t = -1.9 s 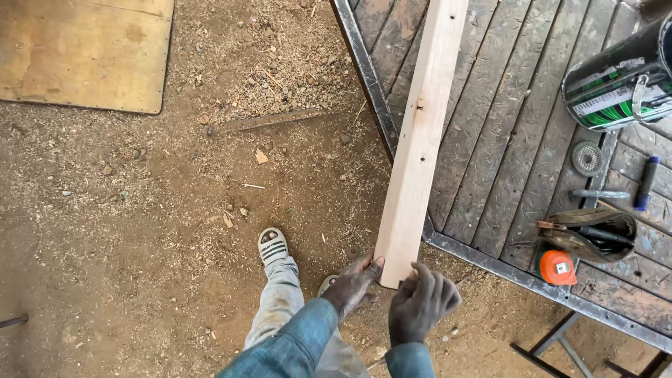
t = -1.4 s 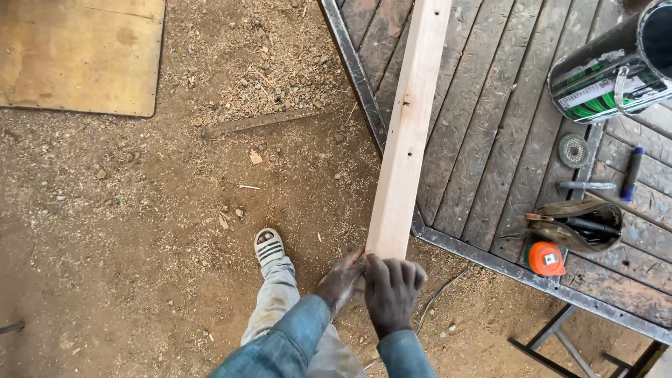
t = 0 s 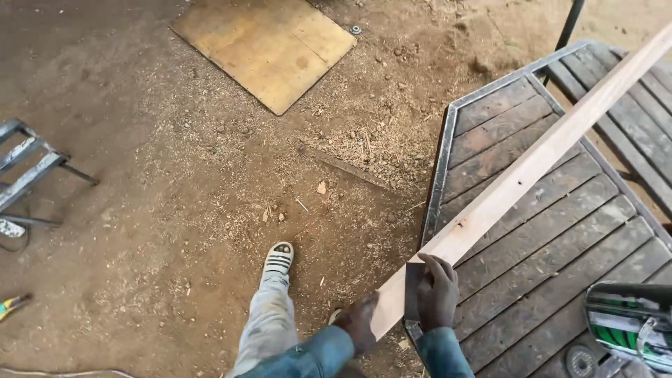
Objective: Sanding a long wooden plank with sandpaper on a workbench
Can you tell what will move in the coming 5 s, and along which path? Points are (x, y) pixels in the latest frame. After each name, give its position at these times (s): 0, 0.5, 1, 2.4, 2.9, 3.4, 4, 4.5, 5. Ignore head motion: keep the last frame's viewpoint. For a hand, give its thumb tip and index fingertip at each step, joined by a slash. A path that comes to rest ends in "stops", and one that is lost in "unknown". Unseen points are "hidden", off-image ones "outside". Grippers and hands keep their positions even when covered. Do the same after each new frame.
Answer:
dark folded sandpaper: (415, 289) (438, 262) (433, 257) (443, 258) (442, 247) (440, 249) (427, 271) (436, 263) (426, 267)
left hand: (370, 335)/(376, 293) (373, 337)/(371, 293) (377, 322)/(378, 297) (376, 322)/(371, 296) (370, 324)/(369, 298) (385, 347)/(368, 297) (368, 340)/(367, 299) stops
right hand: (430, 279)/(420, 257) (424, 244)/(419, 243) (420, 234)/(412, 225) (426, 220)/(418, 206) (431, 218)/(429, 214) (433, 221)/(433, 207) (427, 238)/(425, 232) (438, 228)/(439, 219) (421, 232)/(420, 220)

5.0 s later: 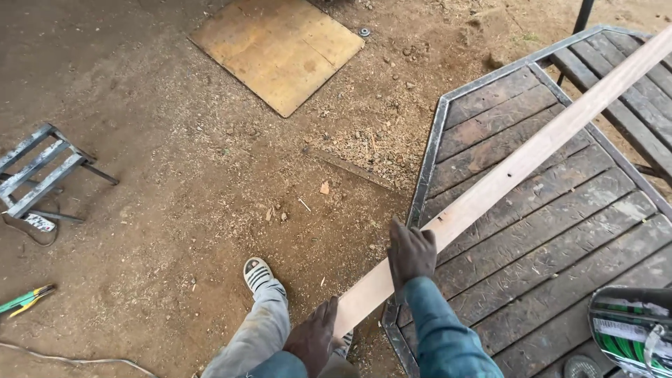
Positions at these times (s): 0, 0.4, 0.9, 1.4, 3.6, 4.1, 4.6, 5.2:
dark folded sandpaper: (396, 267) hidden hidden hidden hidden (467, 270) (453, 255) (413, 281)
left hand: (339, 342)/(335, 297) (347, 347)/(336, 302) (322, 335)/(346, 314) (329, 335)/(331, 320) unknown
right hand: (392, 230)/(392, 218) (384, 265)/(363, 243) (331, 287)/(331, 280) (322, 297)/(325, 283) unknown

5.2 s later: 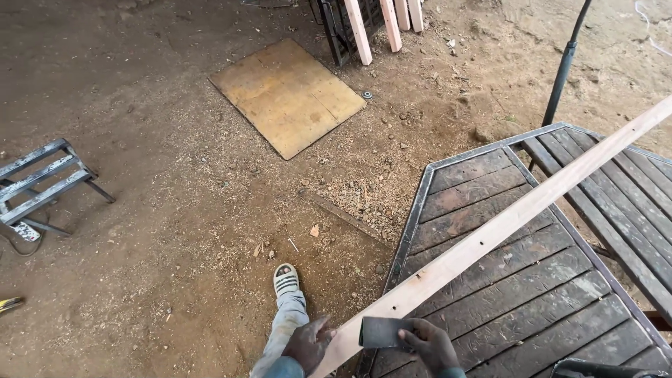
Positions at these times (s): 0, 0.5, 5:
dark folded sandpaper: (386, 333) (374, 341) hidden
left hand: (334, 332)/(328, 314) (325, 307)/(327, 304) (351, 325)/(367, 312)
right hand: (400, 334)/(398, 324) (390, 341)/(393, 335) (393, 259)/(393, 258)

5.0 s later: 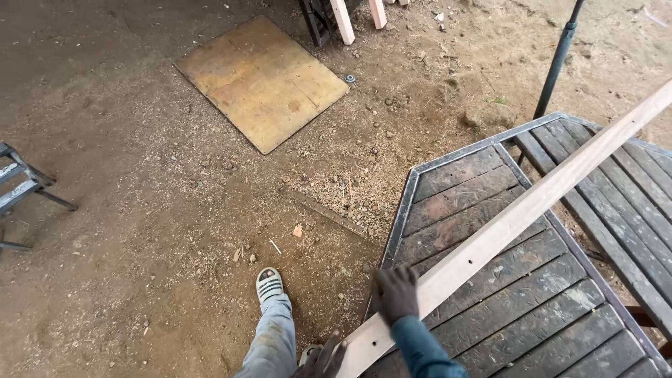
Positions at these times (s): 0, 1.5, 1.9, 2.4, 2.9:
left hand: (328, 354)/(345, 339) (322, 327)/(321, 306) (323, 353)/(323, 314) (320, 338)/(329, 323) (323, 342)/(335, 327)
right hand: (374, 276)/(374, 273) (376, 285)/(368, 278) (398, 268)/(395, 258) (405, 284)/(400, 272) (386, 290)/(382, 284)

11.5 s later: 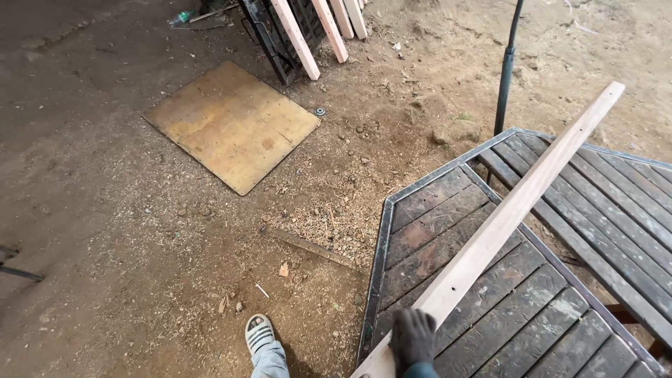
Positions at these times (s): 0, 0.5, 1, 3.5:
right hand: (395, 318)/(394, 320) (355, 354)/(356, 363) (367, 343)/(369, 344) outside

